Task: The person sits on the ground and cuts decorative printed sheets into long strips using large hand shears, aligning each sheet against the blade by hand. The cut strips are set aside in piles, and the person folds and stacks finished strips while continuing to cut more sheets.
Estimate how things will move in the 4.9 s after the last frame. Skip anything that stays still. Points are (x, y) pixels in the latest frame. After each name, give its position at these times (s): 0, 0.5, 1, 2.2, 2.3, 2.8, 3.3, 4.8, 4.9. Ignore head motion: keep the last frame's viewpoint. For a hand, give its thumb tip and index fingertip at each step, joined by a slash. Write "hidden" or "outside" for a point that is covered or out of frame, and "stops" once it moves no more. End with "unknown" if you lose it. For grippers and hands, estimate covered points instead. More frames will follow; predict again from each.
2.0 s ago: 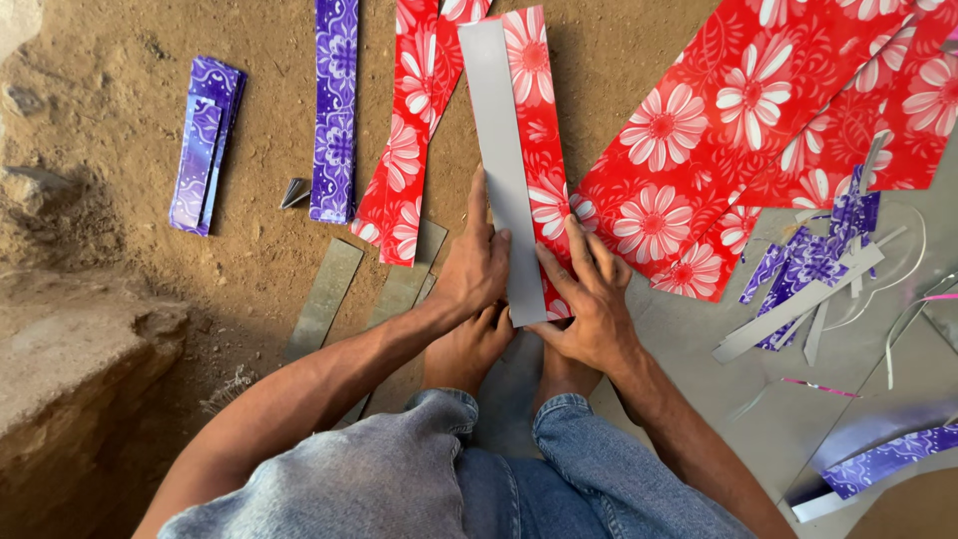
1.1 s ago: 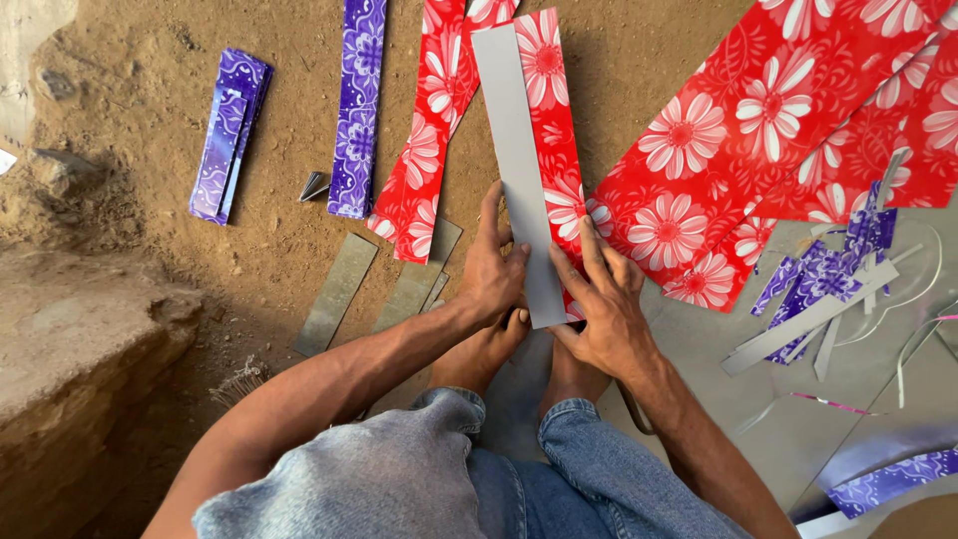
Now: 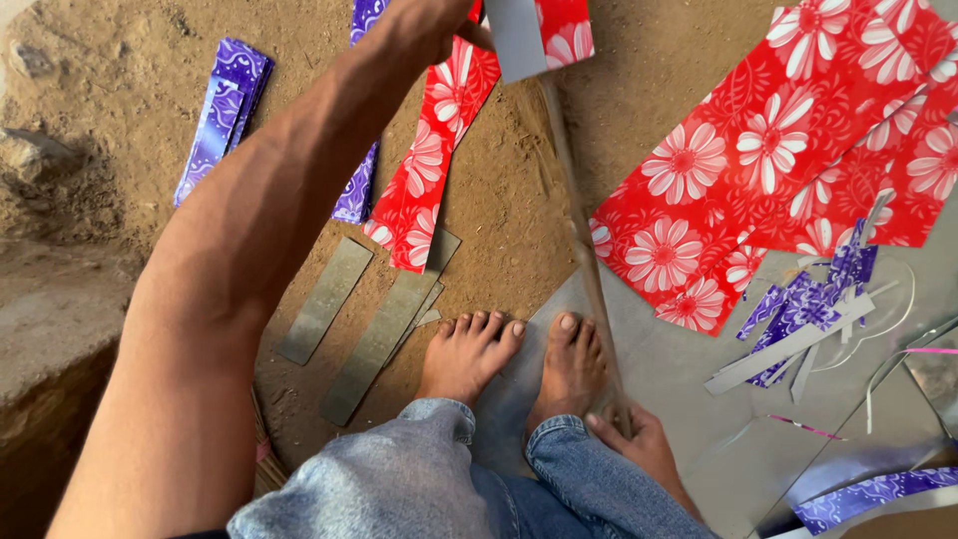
grey template strip: (513, 33) (515, 117) (520, 115) (528, 114) (530, 127) (534, 141) (532, 122) (549, 114) (533, 101)
narrow red floral strip: (566, 30) (562, 115) (565, 114) (579, 128) (581, 134) (585, 144) (588, 156) (610, 176) (610, 176)
large metal hand shears: (584, 247) (576, 285) (576, 285) (578, 282) (583, 285) (583, 297) (588, 311) (599, 280) (581, 253)
left hand: outside (501, 104)/(468, 31) (506, 105)/(472, 26) (526, 155)/(490, 78) (531, 177)/(495, 102) (538, 209)/(505, 137) (529, 169)/(498, 99) (553, 182)/(515, 111) (533, 172)/(500, 93)
right hand: (592, 415)/(601, 414) (585, 440)/(583, 440) (587, 431)/(598, 425) (592, 416)/(597, 417) (598, 424)/(606, 405) (592, 413)/(592, 418) (595, 418)/(598, 412) (609, 371)/(618, 395) (607, 385)/(621, 406)

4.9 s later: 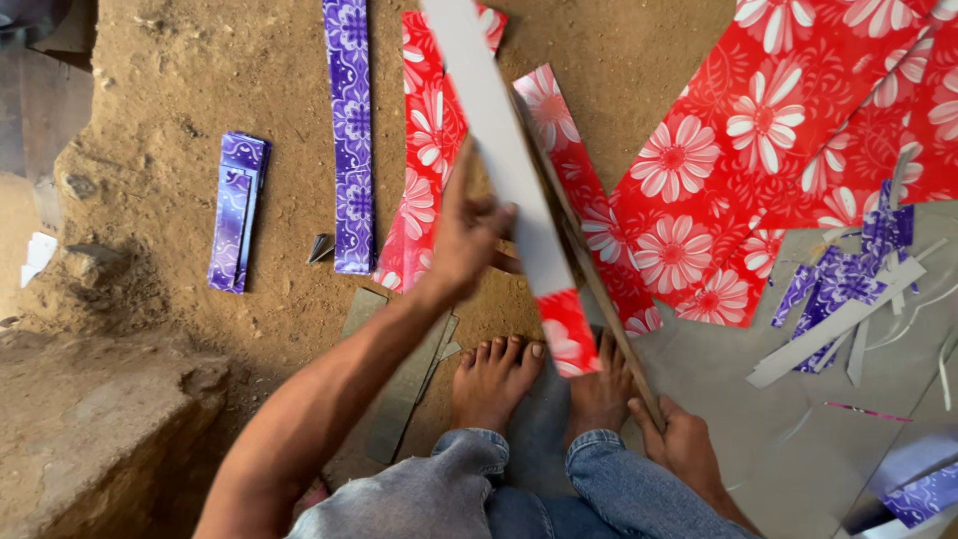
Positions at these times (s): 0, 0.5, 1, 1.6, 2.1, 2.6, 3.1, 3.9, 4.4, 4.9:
grey template strip: (498, 142) (431, 109) (459, 197) (526, 268) (519, 251) (521, 263) (624, 336) (651, 350) (533, 238) (535, 241)
narrow red floral strip: (587, 199) (587, 199) (594, 203) (553, 306) (568, 405) hidden hidden hidden hidden hidden
large metal hand shears: (587, 269) (581, 309) stops
left hand: (511, 209)/(467, 140) (442, 208)/(400, 164) (509, 274)/(459, 222) (567, 339)/(513, 276) (530, 313)/(496, 255) (532, 332)/(498, 269) (579, 413)/(583, 331) (584, 430)/(602, 348) (534, 303)/(504, 224) (538, 304)/(499, 222)
right hand: (632, 403)/(651, 422) (630, 317)/(657, 295) (622, 305)/(649, 267) (575, 359)/(563, 341) (558, 412)/(571, 321) (558, 421)/(566, 331) (704, 286)/(636, 247) (732, 312)/(662, 242) (555, 403)/(571, 322) (557, 386)/(573, 319)

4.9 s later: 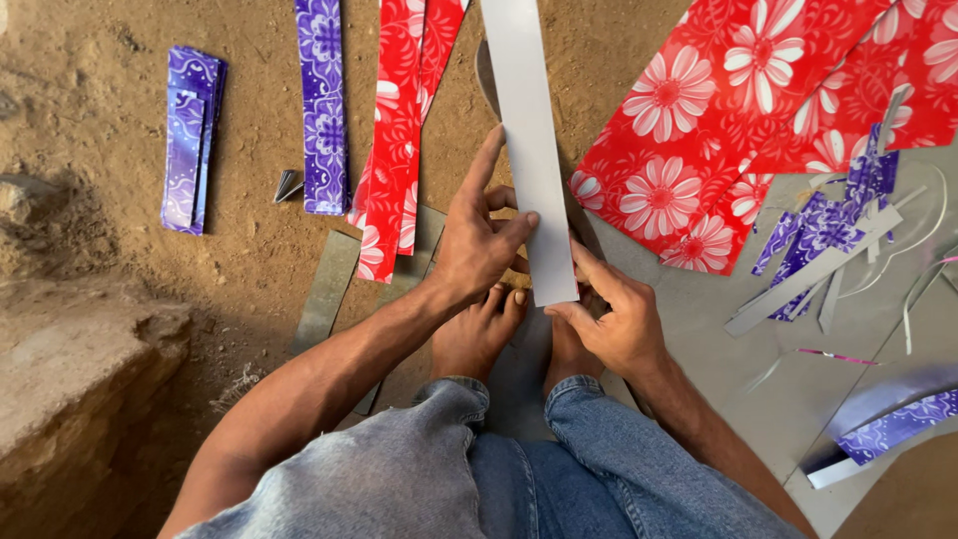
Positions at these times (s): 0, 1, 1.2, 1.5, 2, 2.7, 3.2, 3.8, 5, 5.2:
grey template strip: (530, 150) (467, 102) (427, 50) outside (491, 48) (486, 37) (485, 43) (492, 50) (587, 211) (596, 239)
large metal hand shears: (584, 232) (545, 215) (564, 202) (578, 218) (576, 215) (575, 218) (574, 219) (574, 220) (576, 237) (576, 237)
left hand: (532, 219)/(492, 129) (447, 70)/(436, 51) outside/(408, 4) outside (474, 43)/outside (477, 46)/outside (489, 90)/(441, 8) (493, 95)/(446, 14) (538, 291)/(551, 213) (541, 310)/(562, 237)
right hand: (548, 306)/(568, 235) (575, 329)/(605, 303) (588, 351)/(605, 353) (610, 376)/(627, 345) (606, 365)/(603, 347) (594, 351)/(597, 360) (603, 364)/(614, 328) (595, 354)/(596, 343) (592, 236)/(586, 202) (613, 217)/(603, 192)

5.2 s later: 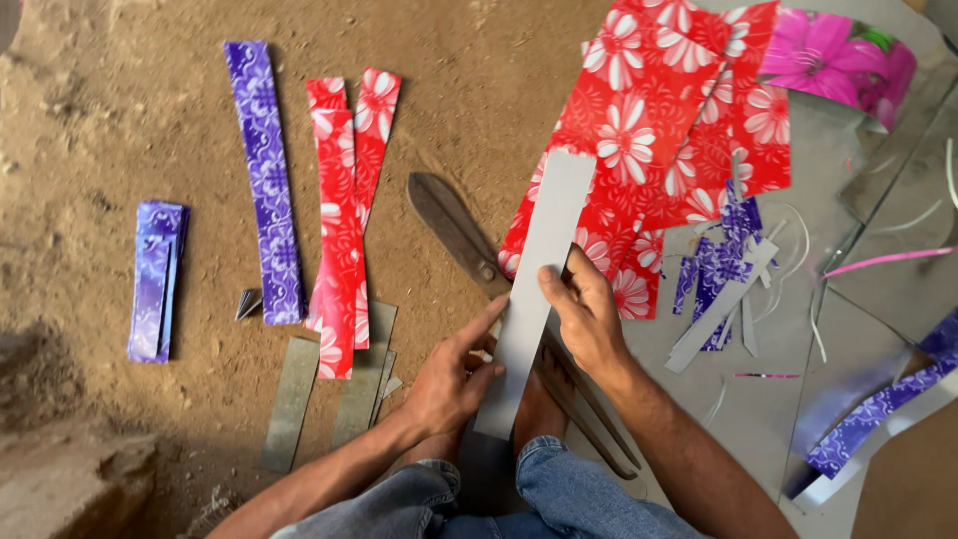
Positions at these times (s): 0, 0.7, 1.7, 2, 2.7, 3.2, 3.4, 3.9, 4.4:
grey template strip: (534, 292) (550, 279) (325, 195) (381, 194) (426, 236) (419, 233) (419, 237) (416, 242) (422, 253)
rectangular red floral sheet: (606, 157) (606, 157) (608, 153) (650, 141) (474, 201) (468, 206) (467, 207) (467, 211) (470, 228)
left hand: (497, 371)/(504, 295) (543, 381)/(513, 295) (364, 254)/(299, 194) (417, 268)/(355, 200) (466, 276)/(396, 223) (457, 280)/(393, 229) (456, 281)/(393, 230) (455, 290)/(392, 238) (452, 289)/(397, 240)
right hand: (544, 268)/(531, 247) (559, 241)/(559, 222) (613, 235)/(645, 208) (702, 206)/(701, 196) (476, 387)/(467, 326) (471, 369)/(461, 339) (469, 372)/(461, 344) (469, 378)/(460, 353) (505, 447)/(498, 397)

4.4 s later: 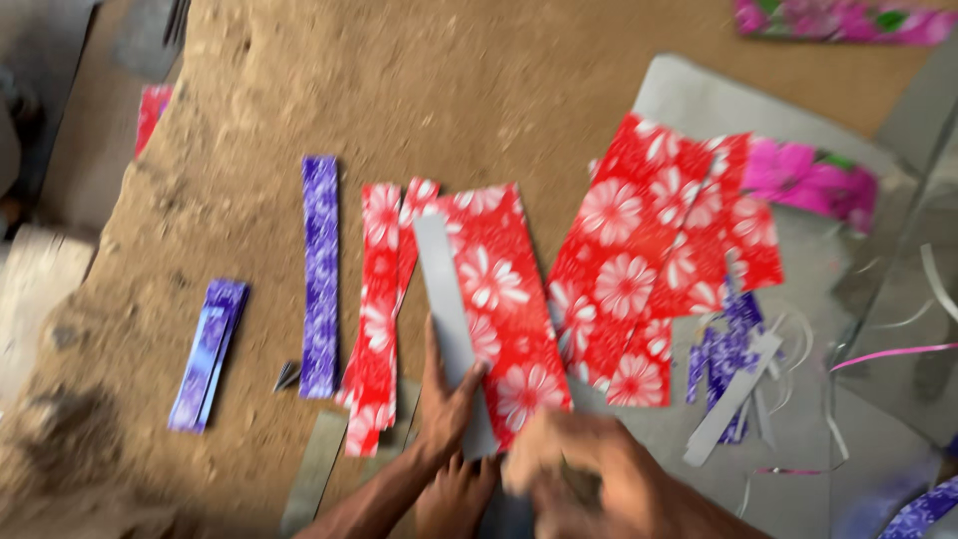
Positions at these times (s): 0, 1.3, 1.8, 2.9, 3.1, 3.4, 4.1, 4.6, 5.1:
grey template strip: (455, 332) (485, 320) (477, 340) (448, 386) (446, 385) (444, 385) (440, 389) (413, 350) (370, 304)
large metal hand shears: (562, 452) (562, 452) (562, 452) (562, 452) (562, 452) (562, 452) (562, 452) (532, 391) (557, 398)
rectangular red floral sheet: (497, 311) (481, 367) (486, 352) (462, 338) (460, 338) (459, 338) (465, 345) (400, 298) (348, 260)
left hand: (482, 367)/(432, 320) (433, 359)/(472, 294) (453, 404)/(468, 349) (369, 404)/(346, 370) (367, 401)/(345, 375) (364, 404)/(341, 379) (386, 381)/(375, 342) (330, 370)/(307, 334) (282, 347)/(254, 316)
right hand: (540, 521)/(532, 471) (549, 407)/(565, 349) (520, 405)/(541, 325) (504, 409)/(506, 372) (499, 410)/(503, 371) (500, 408)/(503, 372) (501, 408)/(505, 375) (574, 489)/(602, 444) outside/(610, 525)

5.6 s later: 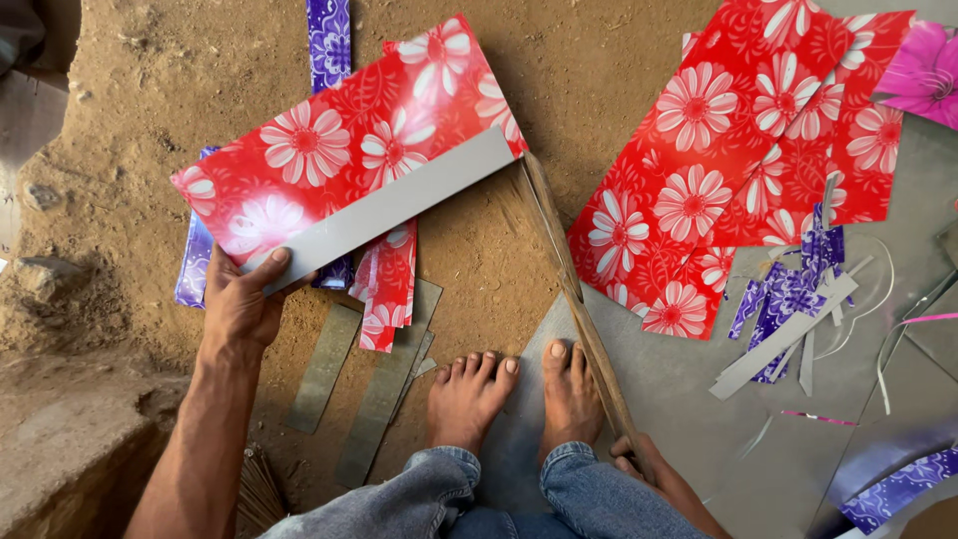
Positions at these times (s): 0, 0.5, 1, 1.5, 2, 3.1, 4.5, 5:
grey template strip: (377, 211) (403, 256) (403, 256) (405, 256) (425, 307) (397, 276) (489, 262) (488, 241)
large metal hand shears: (578, 307) (576, 311) (573, 311) (572, 310) (572, 311) (559, 307) (641, 452) (641, 452)
rectangular red floral sheet: (353, 154) (382, 197) (382, 198) (386, 202) (405, 252) (361, 222) (540, 232) (540, 225)
left hand: (283, 251)/(251, 214) (311, 282)/(283, 244) (310, 284)/(281, 247) (313, 283)/(286, 246) (329, 337)/(311, 302) (292, 334)/(264, 288) (495, 314)/(461, 249) (489, 292)/(451, 230)
right hand: (615, 460)/(610, 458) (613, 462)/(609, 454) (612, 451)/(618, 440) (605, 441)/(607, 459) (603, 424)/(607, 415) (598, 444)/(629, 425) (535, 412)/(524, 301) (539, 381)/(514, 320)

